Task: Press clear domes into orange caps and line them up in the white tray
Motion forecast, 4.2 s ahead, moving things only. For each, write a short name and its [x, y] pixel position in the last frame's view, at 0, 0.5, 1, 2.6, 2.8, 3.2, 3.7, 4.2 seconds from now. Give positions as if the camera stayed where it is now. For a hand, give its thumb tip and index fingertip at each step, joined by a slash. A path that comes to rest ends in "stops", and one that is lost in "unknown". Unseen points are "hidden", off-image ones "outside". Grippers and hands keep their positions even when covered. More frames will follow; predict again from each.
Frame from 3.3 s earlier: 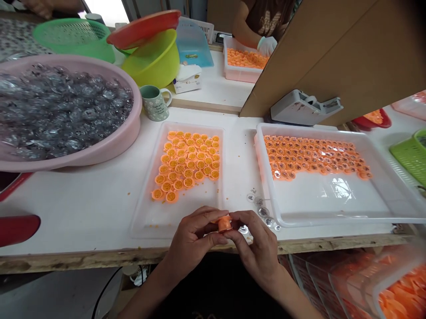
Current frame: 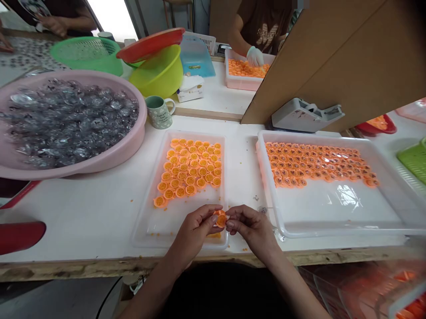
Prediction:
orange cap: [220, 219] [225, 223] [224, 224] [317, 180] hidden hidden hidden hidden
orange cap: [159, 202] [159, 202] [159, 202] hidden [184, 212] [202, 210] [212, 215] [215, 218]
left hand: [222, 212]/[226, 207] [227, 229]/[236, 218] [225, 233]/[229, 217] unknown
right hand: [228, 220]/[228, 218] [228, 223]/[231, 225] [231, 229]/[230, 222] [325, 169]/[325, 168] [314, 174]/[310, 180] [250, 242]/[243, 242] [242, 232]/[242, 232] [234, 222]/[233, 221]

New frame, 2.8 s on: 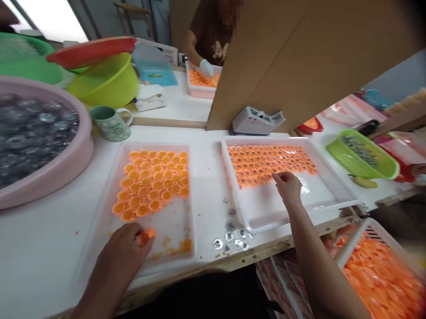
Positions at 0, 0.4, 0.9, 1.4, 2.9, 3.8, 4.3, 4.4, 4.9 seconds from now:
orange cap: [146, 236] [161, 231] [165, 238] [166, 240] [171, 245] [265, 183] [276, 176] hidden hidden
orange cap: [128, 214] [128, 214] [128, 214] [128, 214] [128, 214] [117, 220] [141, 232] [145, 234] [163, 231]
left hand: [151, 236]/[143, 241] [172, 227]/[171, 219] [164, 230]/[170, 224] [169, 227]/[178, 227] [177, 249]/[186, 236] [124, 226]/[125, 219] unknown
right hand: [265, 173]/[263, 179] [218, 251]/[211, 253] [206, 244]/[207, 244] [191, 237]/[193, 235] [184, 248]/[188, 246] [269, 178]/[269, 180] [277, 164]/[277, 166] [267, 172]/[266, 177] [229, 248]/[217, 244]

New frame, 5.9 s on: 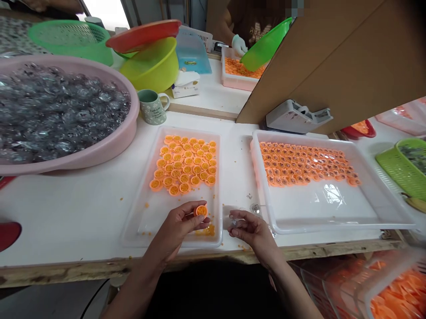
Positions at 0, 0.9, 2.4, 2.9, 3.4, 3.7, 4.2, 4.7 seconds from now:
orange cap: [201, 211] [201, 211] [212, 217] stops
left hand: [208, 214]/[206, 203] [208, 215]/[207, 203] [217, 223]/[221, 215] [213, 224]/[215, 212] [215, 228]/[210, 215] [215, 226]/[222, 219] [214, 229]/[217, 218] [213, 224]/[215, 216]
right hand: [231, 231]/[231, 214] [233, 222]/[233, 219] [226, 225]/[216, 224] [223, 227]/[219, 216] [225, 227]/[219, 228] [224, 227]/[217, 226] [222, 226]/[218, 230] [222, 225]/[217, 217]

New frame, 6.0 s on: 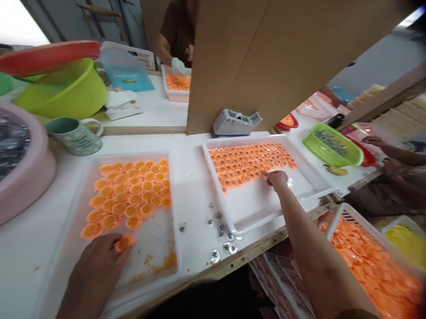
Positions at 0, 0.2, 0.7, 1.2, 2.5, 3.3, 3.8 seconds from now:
orange cap: [124, 242] [132, 255] [144, 251] [145, 251] [157, 249] [155, 258] [153, 267]
clear plastic dome: [182, 229] [182, 229] hidden hidden [167, 247] hidden hidden
left hand: [126, 245]/[122, 245] [137, 251]/[129, 254] [144, 246]/[151, 236] [142, 246]/[151, 240] [159, 254]/[159, 251] [160, 267]/[161, 250] [159, 274]/[161, 257]
right hand: [262, 164]/[264, 166] [236, 194]/[234, 196] [185, 238]/[177, 239] [185, 248]/[176, 248] [166, 250]/[171, 255] [173, 259]/[166, 266] [172, 262]/[166, 268]

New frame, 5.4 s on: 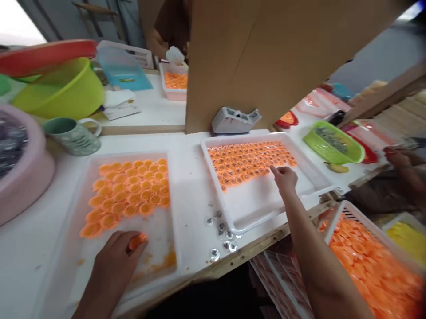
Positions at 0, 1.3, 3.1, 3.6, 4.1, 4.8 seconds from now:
orange cap: [137, 241] [144, 259] [153, 255] hidden hidden hidden
orange cap: [91, 230] [91, 230] [91, 230] [108, 240] [124, 249] [139, 247]
left hand: [141, 243]/[139, 242] [149, 248]/[164, 242] [141, 257]/[145, 252] unknown
right hand: [269, 166]/[270, 169] [161, 252]/[155, 256] [159, 256]/[160, 251] unknown

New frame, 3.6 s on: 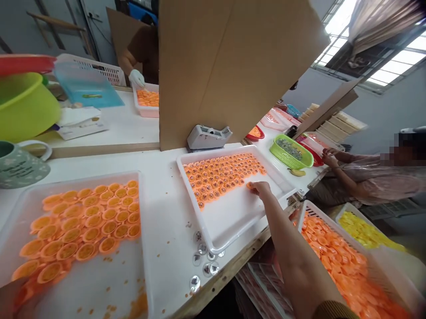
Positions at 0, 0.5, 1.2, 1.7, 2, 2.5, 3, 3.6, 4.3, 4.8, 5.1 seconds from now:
orange cap: [55, 299] [81, 302] [102, 295] [116, 291] [115, 290] [125, 291] [130, 290] [135, 284] [136, 298] [138, 295] [139, 302]
clear plastic dome: hidden hidden hidden [164, 286] [165, 292] [172, 262] [130, 298] hidden hidden hidden hidden

